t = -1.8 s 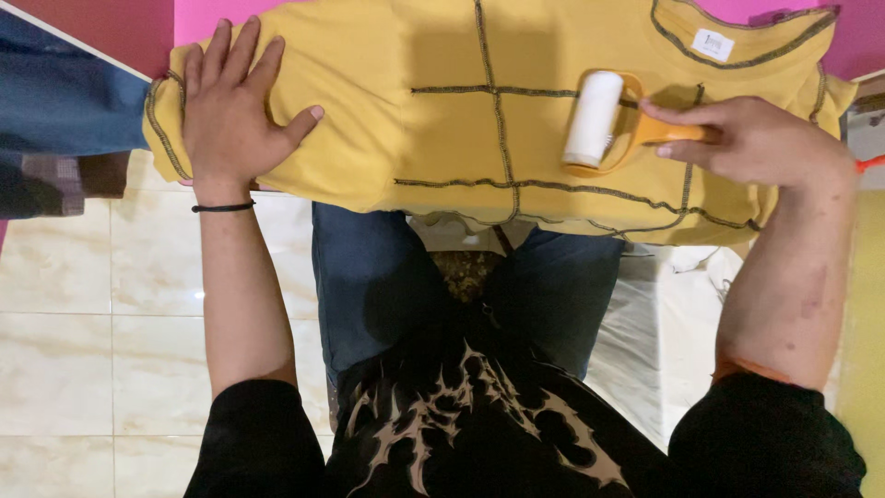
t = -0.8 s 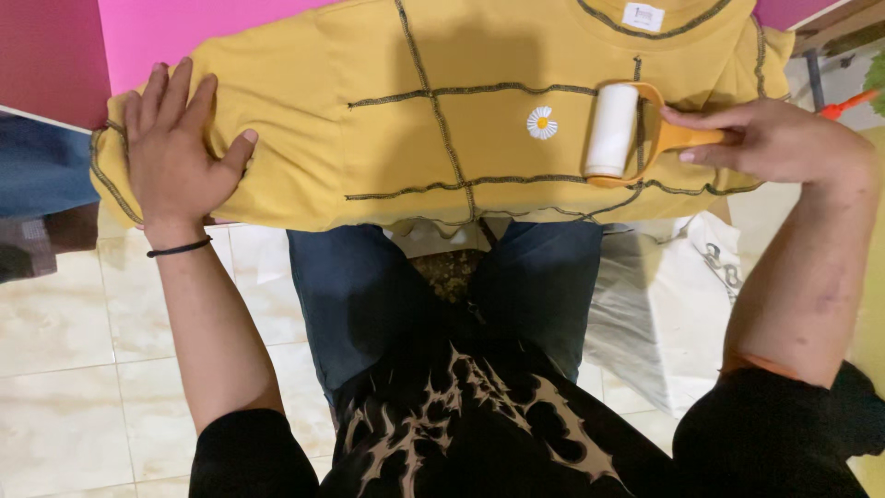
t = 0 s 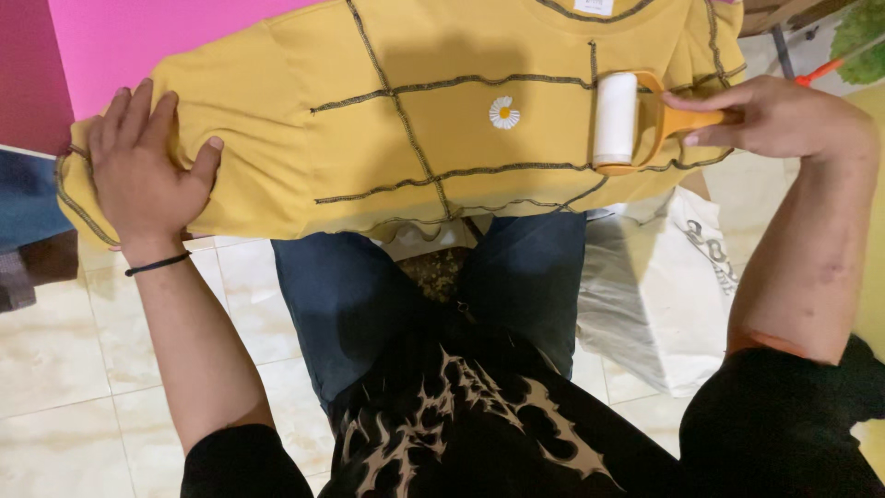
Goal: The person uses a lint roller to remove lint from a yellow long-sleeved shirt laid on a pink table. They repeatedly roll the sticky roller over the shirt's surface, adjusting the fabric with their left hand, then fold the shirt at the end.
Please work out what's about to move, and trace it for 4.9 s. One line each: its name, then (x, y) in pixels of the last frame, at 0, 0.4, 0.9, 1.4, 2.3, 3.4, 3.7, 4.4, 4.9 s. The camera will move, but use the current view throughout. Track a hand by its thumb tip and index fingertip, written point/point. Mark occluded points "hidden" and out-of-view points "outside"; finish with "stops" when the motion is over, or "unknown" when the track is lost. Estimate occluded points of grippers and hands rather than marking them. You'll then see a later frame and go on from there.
orange-handled lint roller: (637, 120) (453, 140) (585, 147) (321, 192) (310, 219) (225, 138) (306, 179) (405, 92) (647, 78)
yellow long-sleeved shirt: (412, 118) (403, 120) (407, 126) (393, 133) (381, 129) (384, 134) (383, 142) (386, 144) (468, 127)
left hand: (210, 148)/(172, 106) (209, 142)/(167, 103) (207, 146)/(168, 102) (206, 148)/(156, 93) (182, 142)/(155, 95) (196, 203)/(138, 129) (204, 204)/(146, 134) (233, 206)/(158, 120) (354, 164)/(330, 85)
right hand: (688, 145)/(667, 107) (505, 149)/(479, 119) (629, 169)/(610, 132) (374, 207)/(330, 169) (360, 239)/(320, 195) (271, 166)/(244, 112) (353, 219)/(310, 156) (450, 141)/(434, 91) (658, 126)/(678, 81)

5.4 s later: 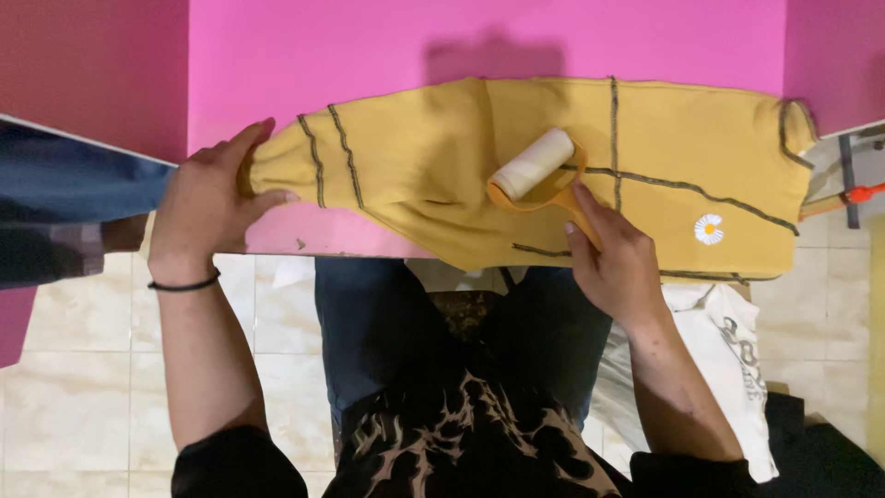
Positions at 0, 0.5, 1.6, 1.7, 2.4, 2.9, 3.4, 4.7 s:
orange-handled lint roller: (545, 178) (503, 109) (537, 195) (521, 149) (538, 145) (494, 63) (538, 161) (550, 183)
yellow long-sleeved shirt: (546, 177) (511, 175) (506, 172) (503, 172) (502, 149) (503, 154) (502, 150) (497, 157)
left hand: (299, 199)/(268, 125) (229, 141)/(210, 90) (405, 173)/(392, 110) (409, 164)/(396, 98) (381, 135)/(363, 67) (335, 149)/(305, 84) (331, 149)/(300, 89) (313, 153)/(286, 103)
right hand: (574, 228)/(580, 185) (520, 159)/(529, 111) (549, 244)/(561, 203) (540, 198)/(551, 156) (555, 194)/(565, 155) (506, 103)/(522, 60) (551, 204)/(568, 163) (563, 234)/(580, 195)

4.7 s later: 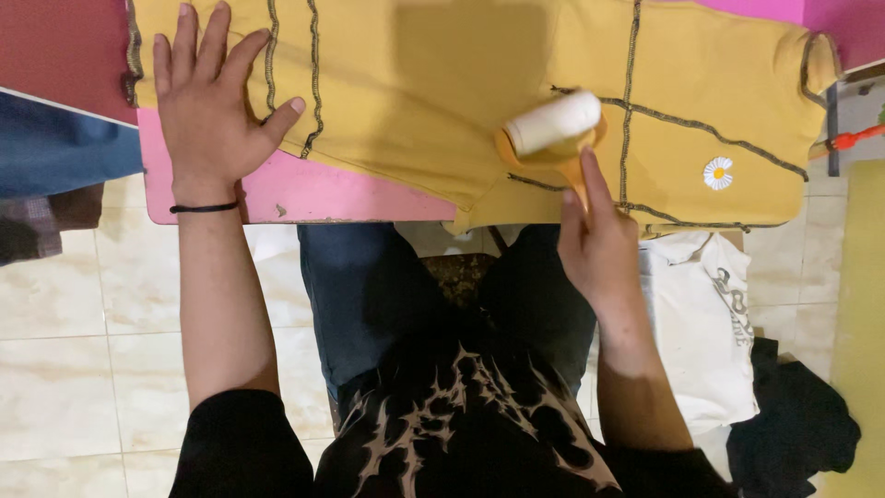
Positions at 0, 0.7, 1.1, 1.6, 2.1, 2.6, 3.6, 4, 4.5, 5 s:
orange-handled lint roller: (557, 138) (493, 13) (565, 191) (462, 11) (552, 155) (402, 31) (370, 47) (468, 211) (400, 182) (340, 147)
yellow long-sleeved shirt: (498, 111) (493, 104) (498, 113) (490, 111) (490, 98) (471, 107) (475, 99) (469, 107) (480, 121) (469, 122)
left hand: (295, 105)/(260, 46) (294, 109)/(257, 43) (299, 108)/(260, 44) (295, 111)/(257, 45) (293, 107)/(257, 41) (294, 112)/(255, 45) (289, 121)/(245, 51) (279, 121)/(235, 43) (252, 142)/(238, 94) (234, 146)/(228, 102)
right hand: (570, 194)/(589, 151) (514, 59)/outside (584, 237)/(596, 196) (490, 53)/outside (580, 204)/(586, 157) (431, 71)/(433, 12) (401, 96)/(404, 38) (490, 267)/(502, 214) (418, 244)/(427, 186) (361, 210)/(370, 144)

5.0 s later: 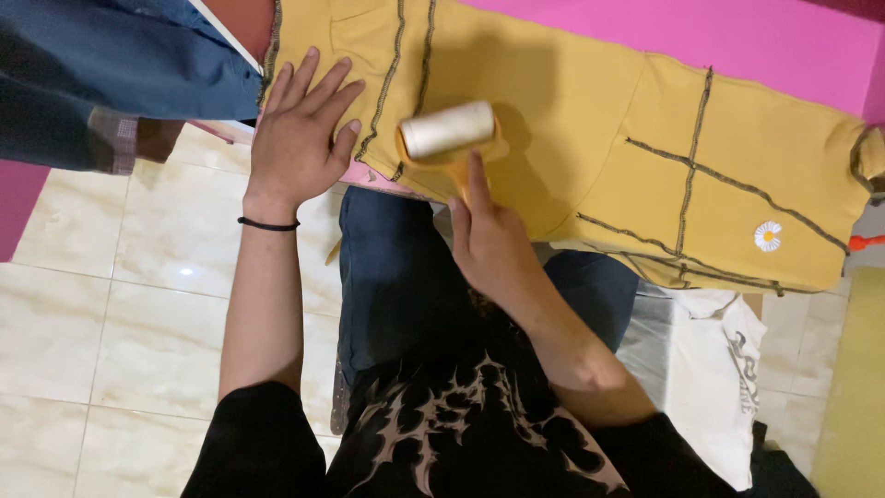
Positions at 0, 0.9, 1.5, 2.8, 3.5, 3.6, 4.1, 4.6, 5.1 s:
orange-handled lint roller: (452, 144) (419, 123) (436, 143) (414, 58) (619, 72) (657, 90) (682, 141) (649, 78) (500, 44)
yellow long-sleeved shirt: (567, 149) (568, 149) (577, 146) (584, 152) (595, 166) (597, 161) (613, 154) (614, 158) (616, 167)
left hand: (356, 122)/(362, 84) (331, 103)/(320, 52) (343, 121)/(300, 47) (347, 134)/(293, 53) (450, 109)/(437, 38) (461, 105)/(440, 21) (479, 94)/(456, 10) (423, 104)/(388, 29) (396, 115)/(358, 53)
right hand: (453, 203)/(479, 147) (437, 180)/(460, 124) (448, 194)/(472, 134) (434, 114)/(450, 50) (623, 136)/(650, 88) (655, 146)/(689, 106) (699, 187)/(716, 149) (679, 124)/(681, 78) (552, 62)/(529, 27)

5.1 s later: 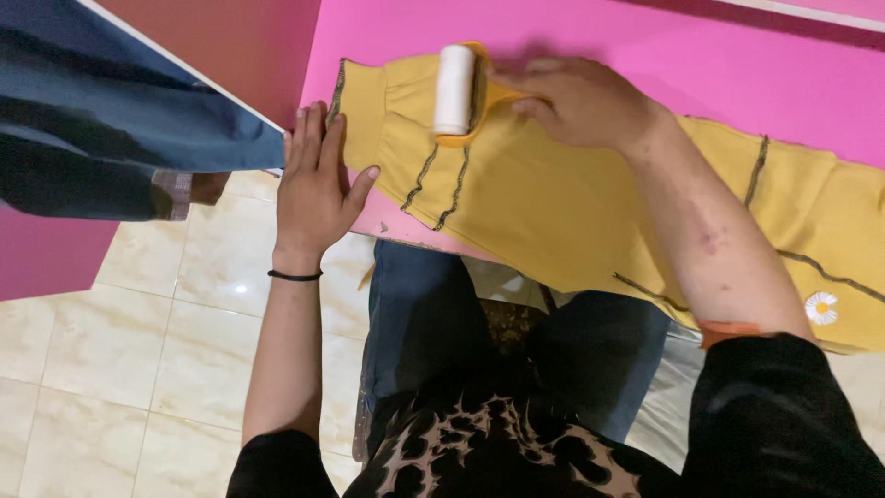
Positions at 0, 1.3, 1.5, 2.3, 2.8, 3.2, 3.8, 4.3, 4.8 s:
orange-handled lint roller: (469, 93) (335, 97) (329, 89) (348, 149) (403, 163) (407, 178) (417, 191) (385, 163) (451, 193)
yellow long-sleeved shirt: (595, 201) (585, 195) (596, 187) (575, 192) (587, 184) (586, 191) (592, 188) (596, 183) (593, 170)
left hand: (375, 167)/(336, 115) (318, 165)/(280, 134) (318, 166)/(279, 137) (280, 164)/(255, 144) (281, 163)/(257, 143) (335, 146)/(335, 115) (353, 113)/(357, 80) (325, 114)/(338, 86) (323, 121)/(331, 100)
right hand: (521, 104)/(496, 74) (386, 104)/(350, 71) (386, 103)/(351, 63) (398, 159)/(370, 126) (445, 189)/(420, 148) (450, 219)/(434, 169) (455, 234)/(442, 185) (424, 202)/(414, 157) (492, 226)/(480, 182)

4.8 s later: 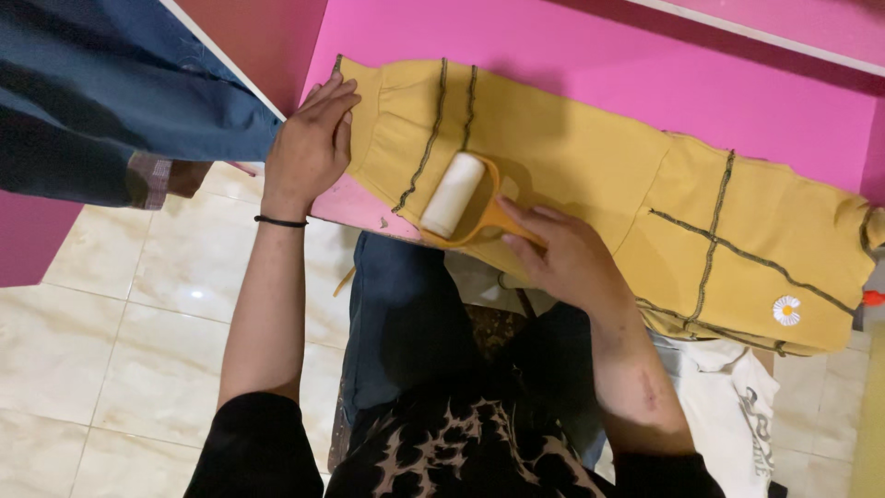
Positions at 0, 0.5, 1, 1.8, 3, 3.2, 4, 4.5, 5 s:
orange-handled lint roller: (469, 203) (457, 165) (399, 110) (396, 98) (571, 224) (476, 176) (548, 264) (768, 270) (738, 238)
yellow long-sleeved shirt: (608, 194) (605, 198) (610, 205) (608, 211) (609, 206) (617, 202) (626, 208) (608, 201) (607, 198)
left hand: (344, 119)/(354, 99) (331, 121)/(350, 101) (332, 123)/(356, 103) (330, 124)/(353, 104) (389, 145)/(371, 98) (387, 143)/(391, 112) (536, 200)/(549, 166) (477, 152)/(482, 103) (592, 210)/(601, 159)
right hand: (507, 240)/(499, 195) (496, 203)/(489, 158) (436, 142)/(431, 97) (438, 131)/(426, 84) (604, 261)/(595, 211) (509, 213)/(501, 164) (574, 310)/(579, 266) (770, 325)/(804, 298) (726, 290)/(763, 270)

